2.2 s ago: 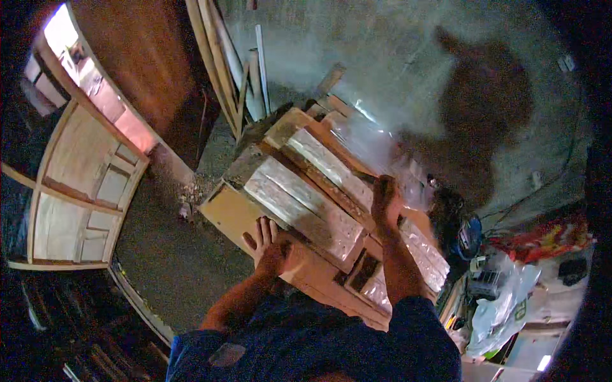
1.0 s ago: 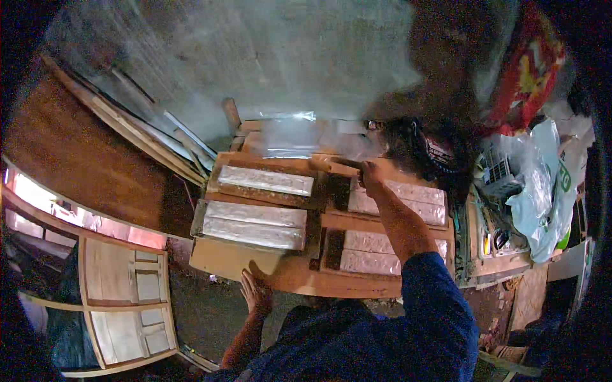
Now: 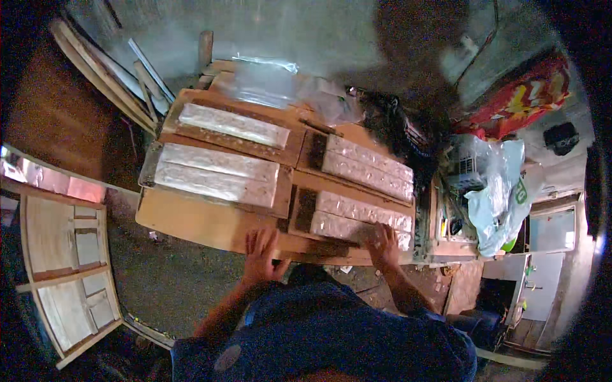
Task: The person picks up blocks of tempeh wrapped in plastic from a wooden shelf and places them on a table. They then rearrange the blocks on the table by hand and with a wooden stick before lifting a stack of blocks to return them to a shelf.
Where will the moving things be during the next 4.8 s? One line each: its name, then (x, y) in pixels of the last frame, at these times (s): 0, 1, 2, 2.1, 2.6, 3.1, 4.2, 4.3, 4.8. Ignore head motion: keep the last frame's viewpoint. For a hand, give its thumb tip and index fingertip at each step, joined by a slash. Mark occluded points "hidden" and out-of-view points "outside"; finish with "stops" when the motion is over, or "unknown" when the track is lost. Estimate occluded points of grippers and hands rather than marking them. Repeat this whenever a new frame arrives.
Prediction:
left hand: (289, 259)/(277, 232) (323, 243)/(335, 216) (320, 236)/(325, 211) (315, 233)/(314, 209) (314, 225)/(302, 204) (328, 211)/(328, 188) (338, 216)/(344, 198) (331, 216)/(336, 200) (330, 214)/(332, 198)
right hand: (367, 239)/(379, 223) (374, 249)/(378, 231) (389, 247)/(401, 230) (392, 247)/(403, 232) (394, 242)/(401, 233) (389, 227)/(397, 208) (376, 223)/(383, 207) (377, 225)/(384, 209) (387, 225)/(389, 213)

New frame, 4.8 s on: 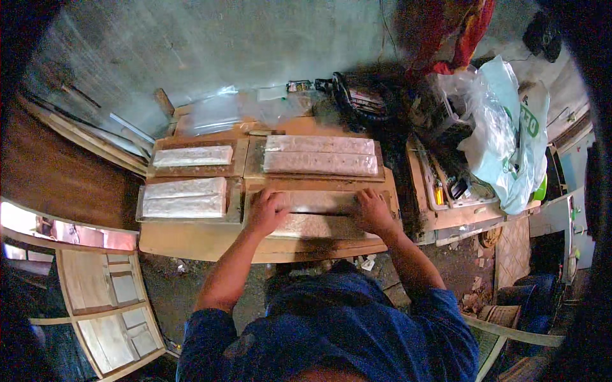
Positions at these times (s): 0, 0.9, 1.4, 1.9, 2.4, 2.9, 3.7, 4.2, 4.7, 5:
left hand: (287, 210)/(282, 193) (283, 237)/(278, 214) (280, 227)/(269, 208) (258, 230)/(248, 215) (268, 186)/(260, 172) (274, 179)/(269, 157) (282, 174)/(276, 156) (290, 158)/(287, 138) (292, 157)/(288, 135) (297, 160)/(300, 138)
right hand: (360, 208)/(360, 193) (366, 238)/(366, 217) (370, 212)/(377, 194) (359, 162)/(369, 163) (367, 165)/(362, 166) (367, 171)/(372, 157) (370, 179)/(376, 162) (354, 162)/(354, 140) (354, 155)/(356, 136) (338, 157)/(340, 133)

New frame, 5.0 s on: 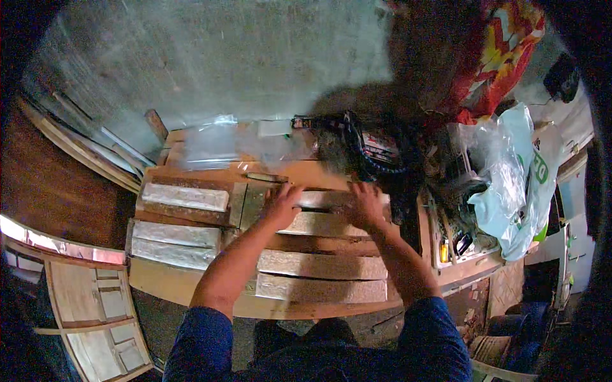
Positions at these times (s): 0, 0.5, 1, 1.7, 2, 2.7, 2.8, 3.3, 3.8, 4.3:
left hand: (299, 211)/(303, 187) (280, 205)/(280, 187) (286, 208)/(280, 182) (283, 237)/(282, 209) (278, 232)/(280, 209) (224, 293)/(212, 275) (216, 302)/(203, 285) (187, 288)/(167, 269) (173, 266)/(158, 237) (166, 259)/(163, 238)
right hand: (343, 209)/(348, 183) (359, 207)/(364, 187) (366, 209)/(373, 191) (367, 241)/(370, 216) (372, 236)/(370, 217) (390, 262)/(395, 250) (384, 260)/(389, 249) (255, 284)/(251, 259) (206, 277)/(204, 246) (216, 266)/(211, 249)

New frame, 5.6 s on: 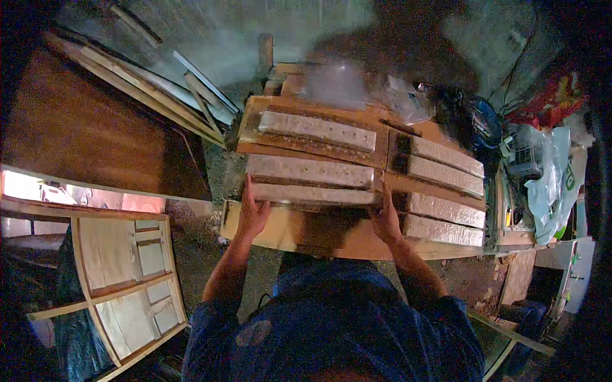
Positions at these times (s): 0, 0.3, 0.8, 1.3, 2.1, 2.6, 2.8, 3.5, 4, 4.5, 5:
left hand: (268, 202)/(247, 176) (263, 192)/(247, 170) (270, 184)/(260, 160) (288, 178)/(288, 153) (285, 184)/(284, 163) (275, 182)/(279, 158) (265, 178)/(268, 160) (265, 181)/(260, 159) (261, 189)/(250, 167) (258, 201)/(248, 182) (269, 153)/(262, 131)
right hand: (368, 210)/(385, 181) (373, 203)/(382, 182) (359, 188)/(370, 166) (348, 185)/(354, 167) (341, 191)/(353, 162) (341, 191)/(350, 163) (352, 188)/(360, 164) (365, 189)/(370, 174) (372, 201)/(383, 184) (366, 215)/(378, 198) (364, 158)/(375, 133)

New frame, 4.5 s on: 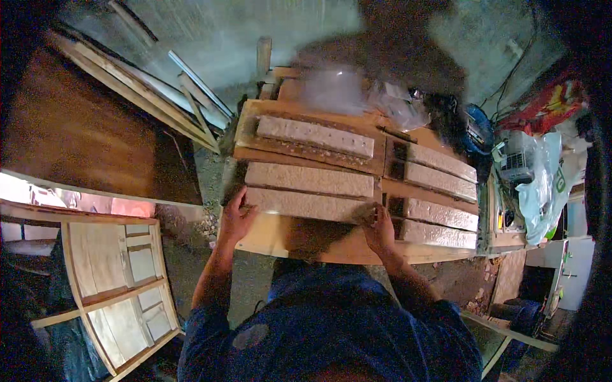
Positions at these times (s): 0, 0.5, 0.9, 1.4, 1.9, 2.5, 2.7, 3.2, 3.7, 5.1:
flat wooden stick: (397, 135) (397, 135) (397, 135) (397, 135) (397, 135) (397, 135) (397, 135) (386, 117) (470, 163) (497, 252)
left hand: (256, 208)/(245, 188) (267, 158)/(260, 136) (265, 145)/(272, 120) (275, 138)/(274, 121) (274, 128)/(264, 116) (238, 166)/(229, 149) (201, 215)/(199, 202) (251, 289)/(244, 280) (341, 283)/(334, 271) (401, 268)/(396, 248)
right hand: (364, 220)/(375, 203) (361, 164)/(373, 140) (356, 162)/(354, 136) (368, 156)/(364, 147) (372, 154)/(376, 146) (397, 153)/(402, 146) (397, 143)/(401, 136) (385, 137)/(387, 128) (441, 166)/(439, 155) (471, 246)/(476, 242)

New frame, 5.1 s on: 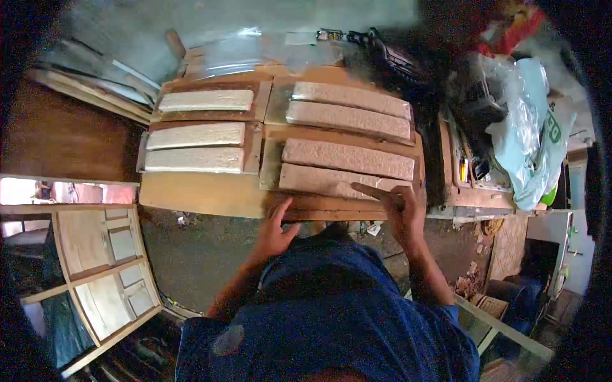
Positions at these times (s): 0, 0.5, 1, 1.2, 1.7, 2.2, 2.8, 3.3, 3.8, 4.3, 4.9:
flat wooden stick: (372, 192) (423, 196) (442, 201) (447, 207) (410, 199) (327, 194) (251, 202) (212, 195) (245, 189) (402, 168) (448, 175)
left hand: (298, 226)/(288, 201) (331, 231)/(332, 208) (331, 230)/(330, 208) (329, 231)/(328, 209) (322, 234)/(313, 212) (313, 237)/(302, 214) (301, 236)/(292, 212) (296, 234)/(292, 213) (302, 234)/(295, 214) (305, 232)/(300, 212) (308, 232)/(304, 211)
right hand: (392, 199)/(399, 193) (420, 204)/(427, 203) (441, 214)/(446, 214) (447, 219)/(453, 217) (411, 206)/(417, 201) (370, 192)/(377, 182) (332, 182)/(336, 172) (340, 157)/(347, 150) (383, 162)/(388, 157) (415, 168)/(421, 166) (438, 180)/(441, 180)

